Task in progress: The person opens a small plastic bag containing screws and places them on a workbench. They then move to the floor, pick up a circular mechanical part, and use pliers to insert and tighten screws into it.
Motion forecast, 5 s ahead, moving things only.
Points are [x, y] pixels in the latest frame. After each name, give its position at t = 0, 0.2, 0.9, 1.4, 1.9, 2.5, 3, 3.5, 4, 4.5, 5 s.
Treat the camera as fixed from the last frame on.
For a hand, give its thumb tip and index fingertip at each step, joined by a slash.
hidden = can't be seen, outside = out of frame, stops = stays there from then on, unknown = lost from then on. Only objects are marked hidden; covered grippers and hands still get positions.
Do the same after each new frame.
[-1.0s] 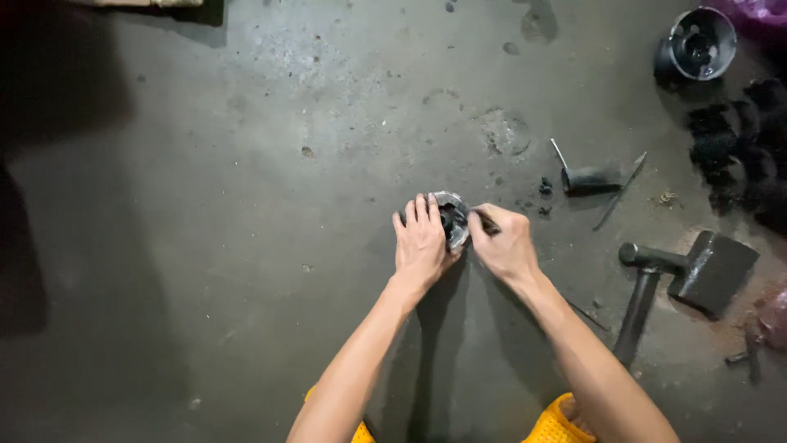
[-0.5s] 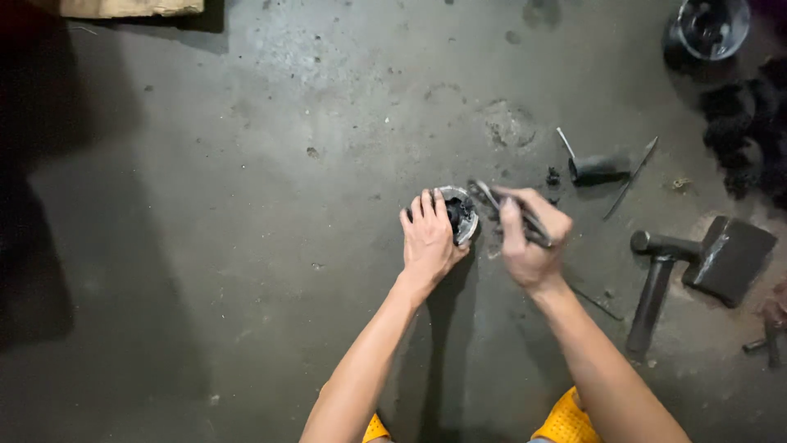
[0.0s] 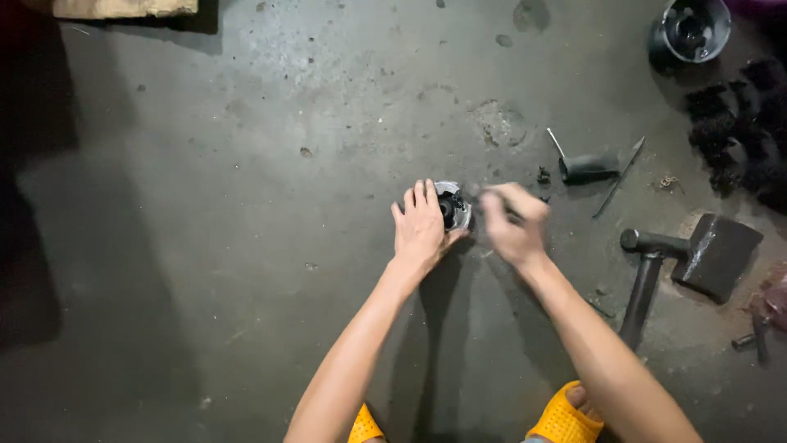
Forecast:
circular metal clutch part with black center: [446, 208] [446, 206] [468, 215] [501, 221] [584, 247] [540, 105] outside stops
metal pliers: [499, 207] [490, 196] [517, 210] [545, 250] [558, 272] [573, 299] [573, 299] [573, 299] [510, 256] [585, 271] [589, 265]
metal hammer: [646, 278] [646, 278] [646, 278] [646, 278] [646, 278] [646, 278] [677, 312] [633, 251] [628, 205] stops
dark cylinder tool with thin metal handle: [589, 167] [589, 167] [589, 167] [589, 167] [589, 167] [589, 167] [589, 167] [589, 167] [536, 188] [642, 270] [614, 284]
long thin metal rod: [596, 308] [596, 308] [596, 308] [596, 308] [596, 308] [596, 308] [596, 308] [596, 308] [596, 308] [532, 297] [490, 290]
pointed metal pick: [620, 177] [620, 177] [620, 177] [620, 177] [620, 177] [620, 177] [620, 177] [620, 177] [620, 177] [620, 177] [529, 181]
left hand: [461, 239]/[430, 182] [466, 240]/[429, 185] [464, 249]/[436, 195] [459, 263]/[436, 204] [474, 286]/[460, 207] [404, 309]/[408, 261] [391, 334]/[390, 261] [428, 263]/[439, 219] [460, 249]/[461, 243] [546, 268]/[555, 263] [457, 293]/[457, 290]
right hand: [488, 196]/[480, 198] [488, 188]/[478, 190] [490, 207]/[484, 213] [514, 244]/[529, 241] [480, 260]/[481, 264] [500, 146]/[491, 153] [616, 294]/[625, 287] [603, 254]/[627, 251] [543, 194]/[541, 169] [624, 281]/[650, 261] [514, 213]/[517, 215]

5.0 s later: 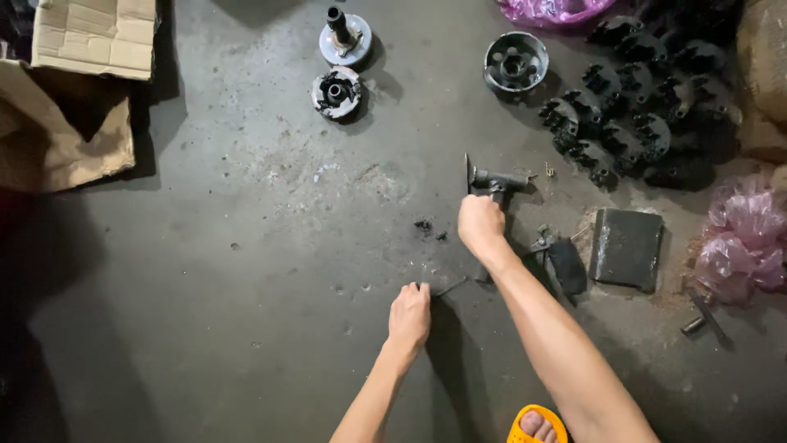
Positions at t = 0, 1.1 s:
pointed metal pick: [469, 185] [705, 419]
left hand: [425, 297]/[425, 295] [532, 271]/[523, 255]
right hand: [467, 215]/[471, 216] [687, 324]/[691, 297]

